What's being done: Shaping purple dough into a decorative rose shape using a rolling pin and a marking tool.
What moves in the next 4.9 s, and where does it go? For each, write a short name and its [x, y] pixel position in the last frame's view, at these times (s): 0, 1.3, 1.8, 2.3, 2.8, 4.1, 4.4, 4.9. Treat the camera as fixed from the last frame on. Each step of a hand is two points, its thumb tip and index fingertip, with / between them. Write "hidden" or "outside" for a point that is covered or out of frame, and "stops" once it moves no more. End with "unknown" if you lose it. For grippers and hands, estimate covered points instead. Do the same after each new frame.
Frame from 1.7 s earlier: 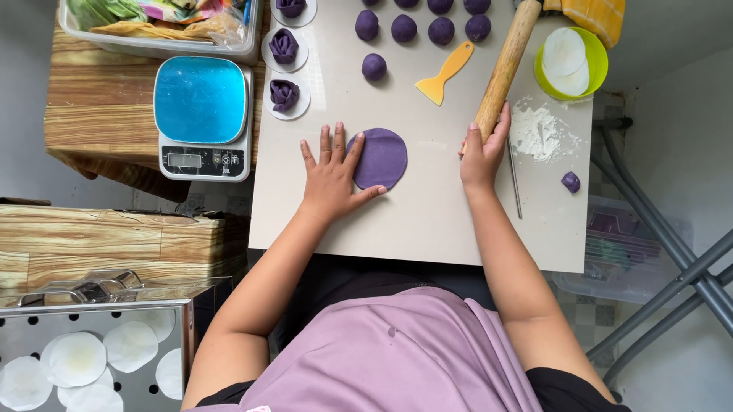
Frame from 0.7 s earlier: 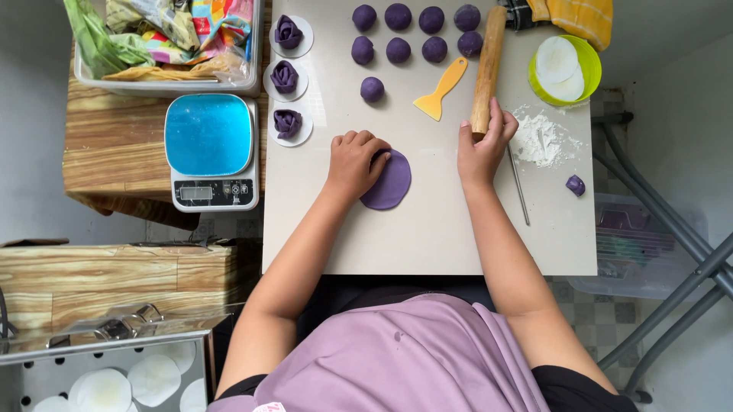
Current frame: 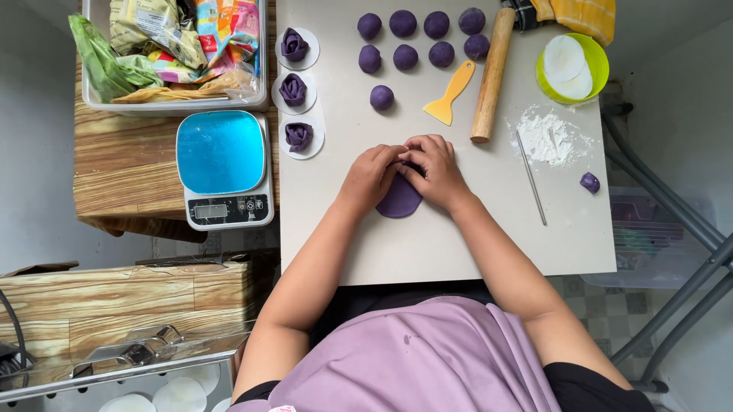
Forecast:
yellow plastic scraper: [450, 95] [450, 95] [450, 95] [450, 95] [450, 95] [455, 184] [472, 177] [604, 147]
left hand: [400, 163]/[404, 149] [398, 171]/[398, 162] [396, 167]/[394, 159] [387, 166]/[385, 159] [381, 165]/[375, 157] [388, 161]/[379, 149] [423, 186]/[418, 149] [424, 194]/[420, 153]
right hand: [398, 172]/[403, 160] [399, 171]/[410, 168] [404, 168]/[415, 163] [405, 168]/[412, 152] [409, 160]/[418, 138] [468, 201]/[468, 176] [487, 193]/[485, 179] [597, 148]/[601, 142]

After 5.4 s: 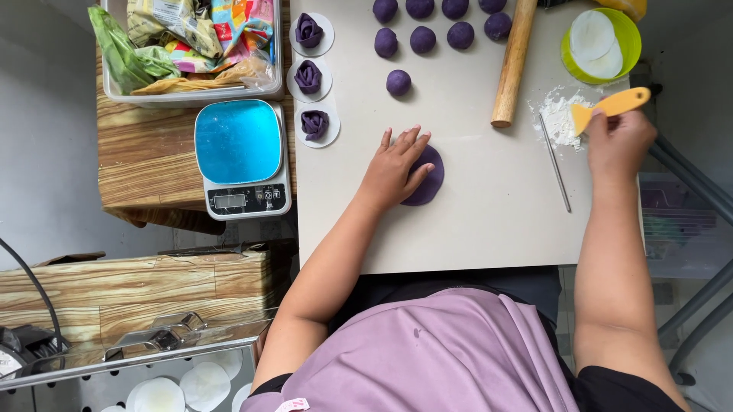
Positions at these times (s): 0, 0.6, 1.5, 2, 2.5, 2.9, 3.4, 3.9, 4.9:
yellow plastic scraper: [609, 106] [606, 113] [491, 153] [444, 167] [437, 167] [451, 176] [481, 178] [461, 148] [444, 150]
left hand: [430, 166]/[428, 137] [401, 144]/[400, 116] [383, 134]/[400, 106] [370, 127]/[395, 103] [367, 124]/[395, 102] [362, 124]/[391, 103] [360, 121]/[392, 102] [343, 108]/[387, 98] [338, 105]/[385, 96]
right hand: [604, 111]/[604, 101] [603, 118]/[600, 110] [488, 151]/[484, 146] [438, 170]/[436, 165] [433, 170]/[430, 166] [446, 178]/[444, 174] [470, 181]/[472, 176] [451, 149]/[463, 145] [434, 153]/[448, 147]

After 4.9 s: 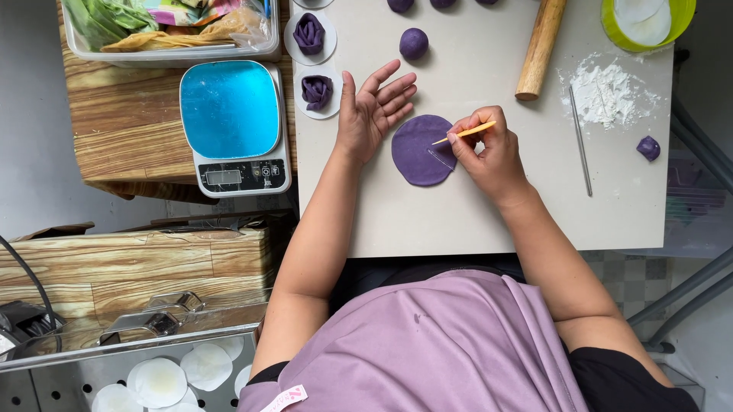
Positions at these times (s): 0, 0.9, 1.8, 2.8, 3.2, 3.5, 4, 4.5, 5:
yellow plastic scraper: [465, 133] [457, 134] [500, 108] [433, 121] [437, 114] [435, 98] [432, 70] [430, 71] [480, 139]
left hand: [344, 73]/[398, 63] [342, 72]/[398, 64] [338, 72]/[395, 64] [335, 70]/[392, 61] [334, 71]/[392, 61] [333, 72]/[390, 62] [325, 74]/[381, 58] stops
right hand: [453, 135]/[470, 128] [447, 135]/[461, 131] [478, 107]/[487, 102] [417, 129]/[421, 117] [421, 122]/[425, 113] [421, 108]/[426, 99] [415, 80]/[421, 69] [413, 84]/[422, 67] [456, 145]/[469, 130]

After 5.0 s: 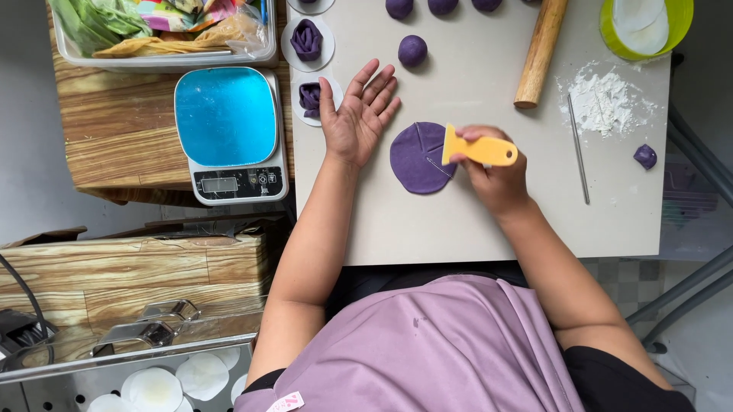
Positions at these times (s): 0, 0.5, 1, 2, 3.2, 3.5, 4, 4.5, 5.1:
yellow plastic scraper: [478, 149] [472, 192] [462, 181] [442, 170] [438, 227] [453, 199] [451, 186] [449, 171] [425, 147]
left hand: [321, 80]/[376, 62] [322, 80]/[377, 62] [322, 79]/[377, 62] [322, 79]/[377, 62] [325, 80]/[378, 64] [315, 79]/[371, 58] [332, 75]/[368, 59] [357, 100]/[355, 99] [347, 85]/[353, 97]
right hand: [454, 154]/[467, 139] [451, 202]/[458, 185] [442, 188]/[449, 174] [424, 178]/[434, 164] [428, 231]/[438, 227] [438, 201]/[436, 193] [441, 186]/[434, 179] [436, 173]/[431, 164] [412, 152]/[407, 148]

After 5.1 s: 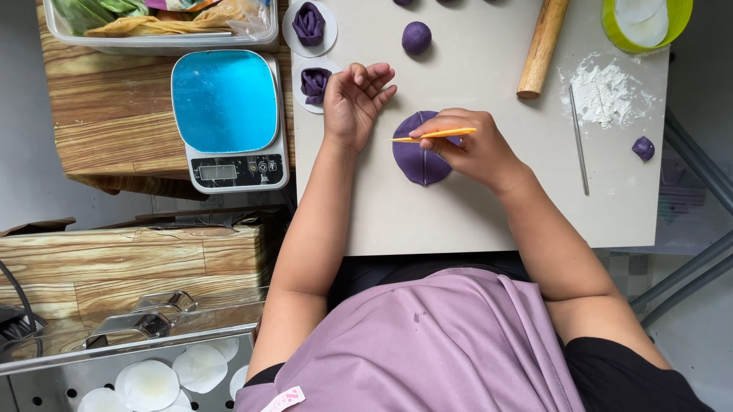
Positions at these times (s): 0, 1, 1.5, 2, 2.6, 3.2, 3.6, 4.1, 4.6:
yellow plastic scraper: [432, 135] [420, 143] [391, 155] [409, 158] [506, 134] [508, 129] [505, 119] [488, 89] [493, 88]
left hand: [351, 72]/[357, 85] [350, 67]/[365, 68] [332, 64]/[363, 62] [328, 61]/[365, 59] [412, 106]/[412, 102] [434, 145]/[426, 119] [433, 136]/[427, 121] [427, 125]/[428, 116] [409, 123]/[411, 117]
right hand: [419, 140]/[413, 136] [411, 144]/[404, 144] [394, 148]/[384, 154] [401, 157]/[395, 151] [503, 137]/[497, 129] [511, 139]/[503, 121] [513, 134]/[500, 114] [499, 100]/[480, 82] [505, 98]/[487, 84]

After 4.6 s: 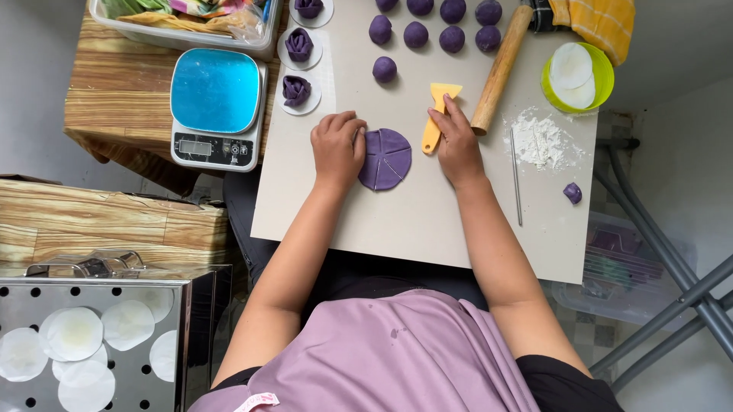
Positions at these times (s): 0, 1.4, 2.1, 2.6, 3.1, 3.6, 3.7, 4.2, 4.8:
left hand: [361, 130]/[364, 126] [360, 124]/[364, 122] [362, 124]/[366, 123] [373, 135]/[375, 129] [400, 166]/[398, 157] [401, 163]/[395, 161] [406, 168]/[397, 157] [394, 158]/[391, 158] [399, 159]/[394, 154]
right hand: [446, 125]/[431, 111] [405, 170]/[403, 164] [404, 174]/[404, 166] [401, 164]/[404, 160] [405, 153]/[406, 153] [404, 157]/[409, 152] [404, 156]/[407, 153] [400, 158]/[401, 143] [398, 152]/[402, 153]

